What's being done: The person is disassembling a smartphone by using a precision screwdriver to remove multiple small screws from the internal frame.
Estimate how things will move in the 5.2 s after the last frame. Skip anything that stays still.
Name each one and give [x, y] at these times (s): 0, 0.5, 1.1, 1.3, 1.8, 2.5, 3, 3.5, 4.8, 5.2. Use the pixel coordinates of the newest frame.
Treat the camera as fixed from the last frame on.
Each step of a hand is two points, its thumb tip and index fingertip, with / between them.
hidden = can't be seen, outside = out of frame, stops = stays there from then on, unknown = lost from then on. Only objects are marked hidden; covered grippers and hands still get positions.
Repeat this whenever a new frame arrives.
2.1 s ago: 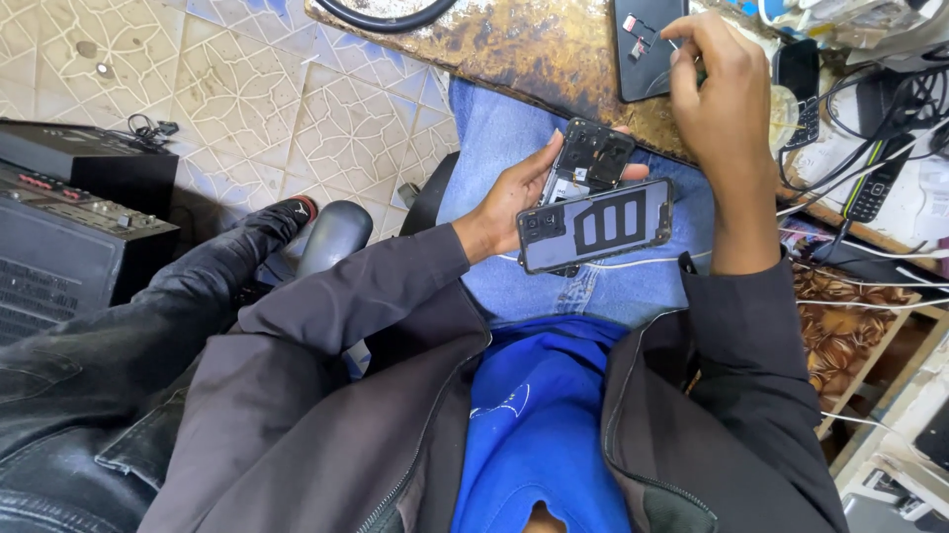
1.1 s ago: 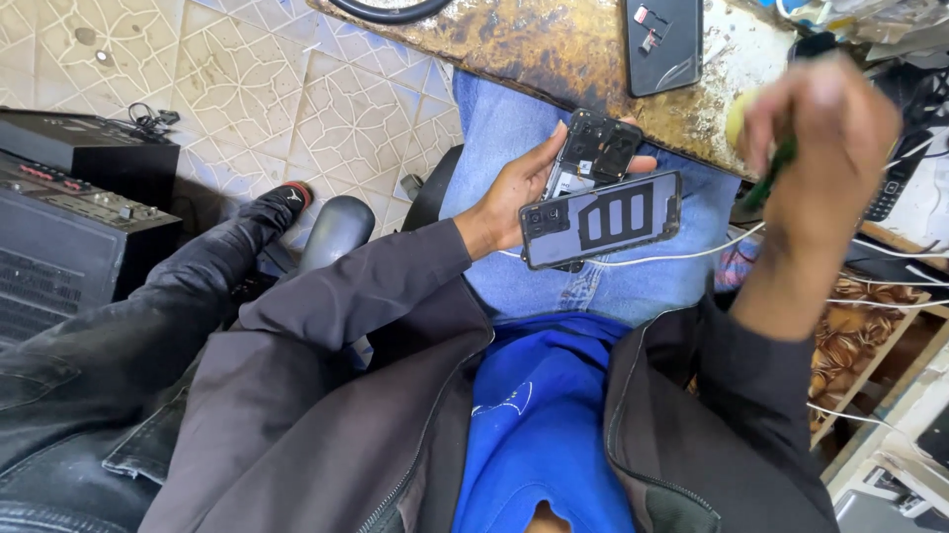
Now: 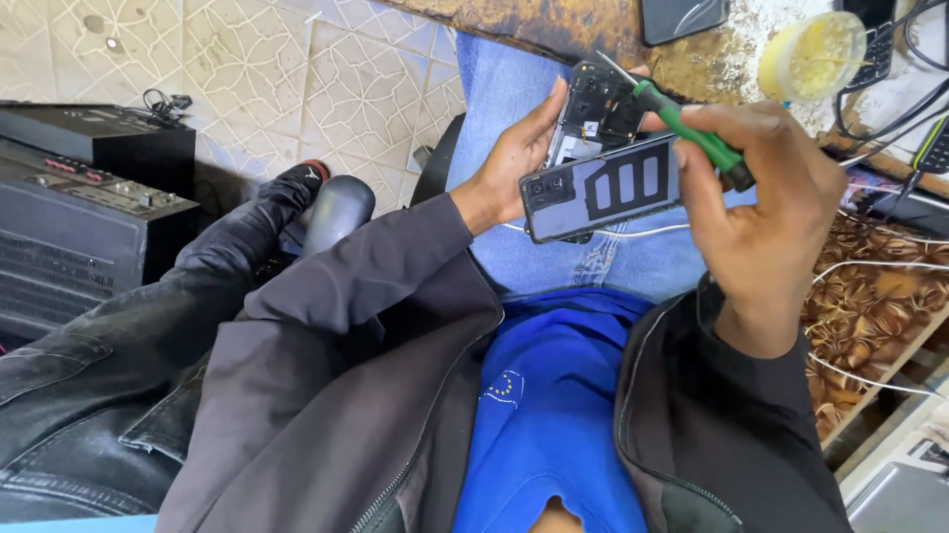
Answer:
opened smartphone with loose back cover: [596, 154] [596, 164] [600, 168] [598, 170] [602, 177] [597, 167] [603, 179] stops
green precision screwdriver: [678, 121] [677, 117] [676, 118] [669, 121] [678, 117] [656, 112] [678, 107] [674, 111] [693, 119] [692, 121]
left hand: [563, 82]/[634, 109] [569, 92]/[643, 101] [572, 97]/[646, 91] [574, 99]/[645, 92] [577, 107]/[650, 115] [571, 99]/[637, 81] [579, 108]/[646, 105] [578, 104]/[652, 124] [580, 104]/[648, 94] [580, 105]/[648, 96]
right hand: [686, 135]/[700, 125] [686, 122]/[701, 120] [681, 121]/[696, 112] [654, 124]/[672, 114] [645, 107]/[665, 99] [646, 119]/[655, 91] [663, 108]/[695, 84] [684, 110]/[694, 92] [705, 134]/[709, 106] [703, 129]/[701, 106]

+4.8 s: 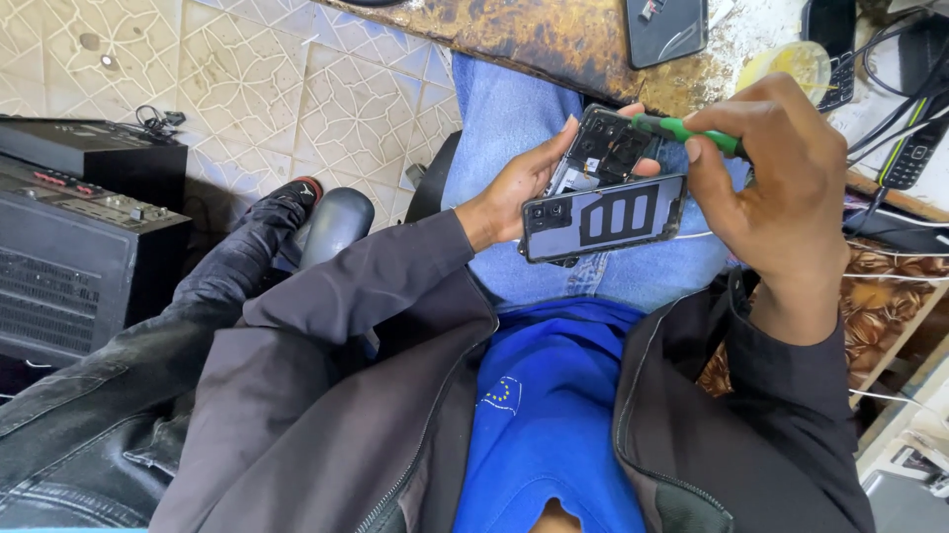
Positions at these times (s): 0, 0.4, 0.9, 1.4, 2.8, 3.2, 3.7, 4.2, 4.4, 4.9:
green precision screwdriver: [681, 132] [680, 133] [681, 133] [684, 134] [759, 45] [735, 40] [726, 39] [728, 46] [724, 46] [714, 37]
right hand: [692, 145]/[695, 119] [691, 141]/[688, 120] [672, 146]/[682, 116] [686, 137]/[692, 117] [750, 76]/[752, 40] [735, 51]/[726, 32] [706, 19]/[692, 19] [694, 0]/[705, 28] [684, 0]/[699, 26] outside/[680, 6]

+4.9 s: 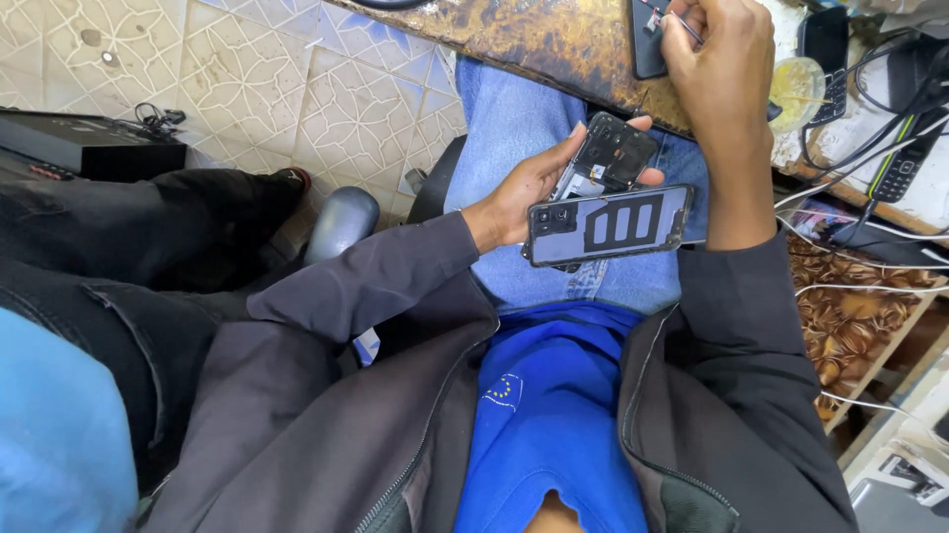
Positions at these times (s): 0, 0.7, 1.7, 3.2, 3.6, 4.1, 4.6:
opened smartphone with loose back cover: [603, 192] [603, 191] [596, 177] stops
green precision screwdriver: [712, 53] [715, 42] [718, 209] [701, 172] [685, 165] [682, 150] [684, 156]
left hand: [583, 125]/[646, 122] [581, 123]/[644, 120] [574, 111]/[635, 106] [565, 116]/[631, 112] stops
right hand: [673, 16]/[680, 23] [683, 15]/[692, 36] [703, 209]/[709, 188] [711, 182]/[719, 177] [676, 174]/[668, 152] [676, 165]/[694, 149] [700, 157]/[694, 129]

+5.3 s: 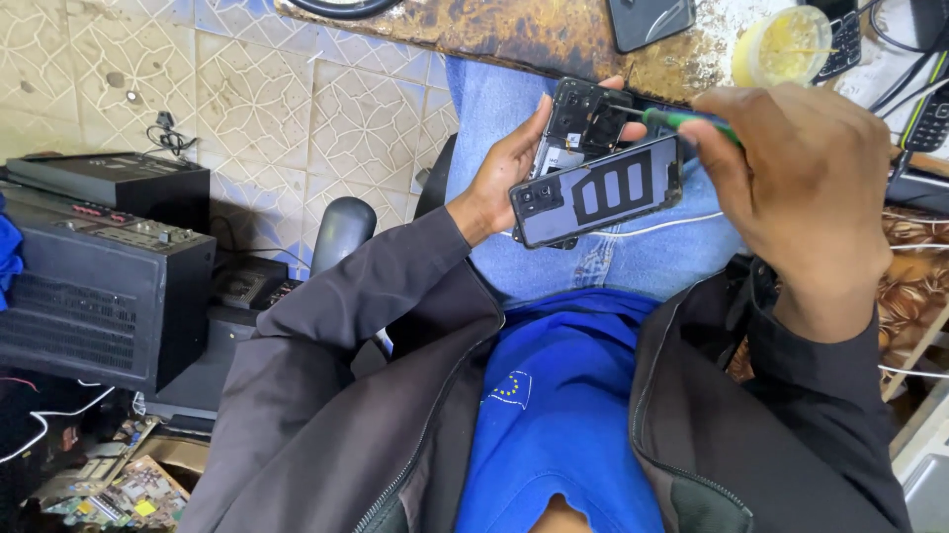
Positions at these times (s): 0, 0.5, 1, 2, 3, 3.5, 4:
green precision screwdriver: [691, 124] [715, 116] [794, 40] [726, 5] [713, 16] [714, 15] hidden
right hand: [693, 127]/[700, 103] [747, 111]/[739, 95] [796, 55]/[765, 46] [716, 5]/[696, 35] outside outside outside

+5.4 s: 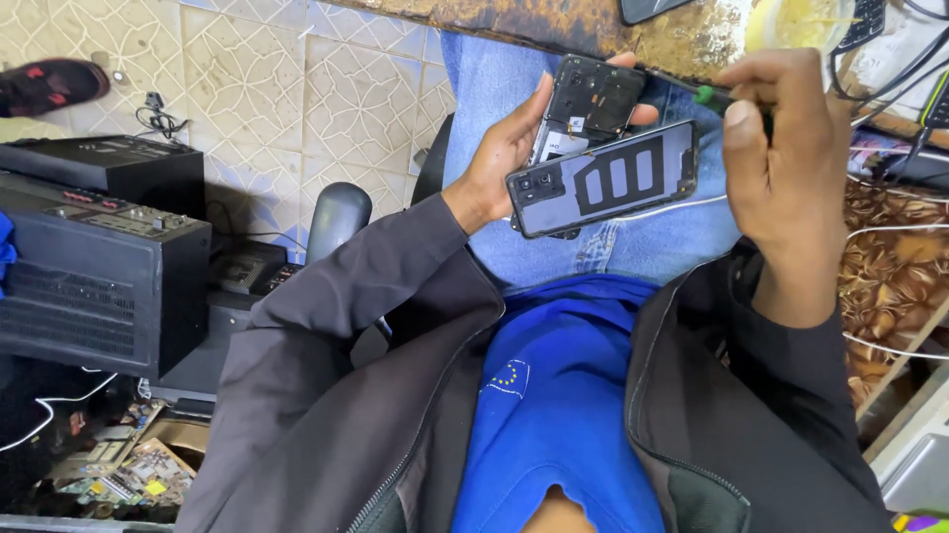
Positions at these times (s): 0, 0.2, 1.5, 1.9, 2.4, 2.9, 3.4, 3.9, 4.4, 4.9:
green precision screwdriver: [719, 101] [726, 95] [700, 147] [670, 154] [666, 148] [677, 137] [677, 136] [690, 137] [760, 85] [803, 19]
right hand: [742, 108]/[732, 80] [715, 119]/[761, 99] [707, 149]/[733, 146] [678, 151]/[675, 140] [677, 165]/[682, 155] [672, 157]/[697, 117] [690, 139]/[684, 112] [690, 144]/[706, 105] [831, 73]/[818, 60] [818, 31]/[794, 7]

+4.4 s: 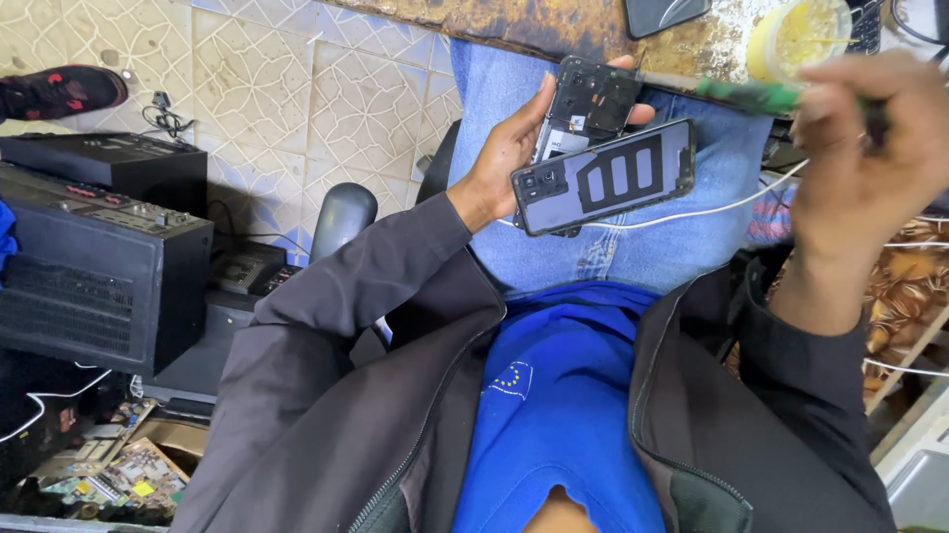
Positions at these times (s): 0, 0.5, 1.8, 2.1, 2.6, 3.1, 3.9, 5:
green precision screwdriver: [759, 96] [801, 36] hidden hidden hidden outside [762, 73] [754, 91]
right hand: [828, 86]/[815, 74] [814, 47]/[792, 24] unknown

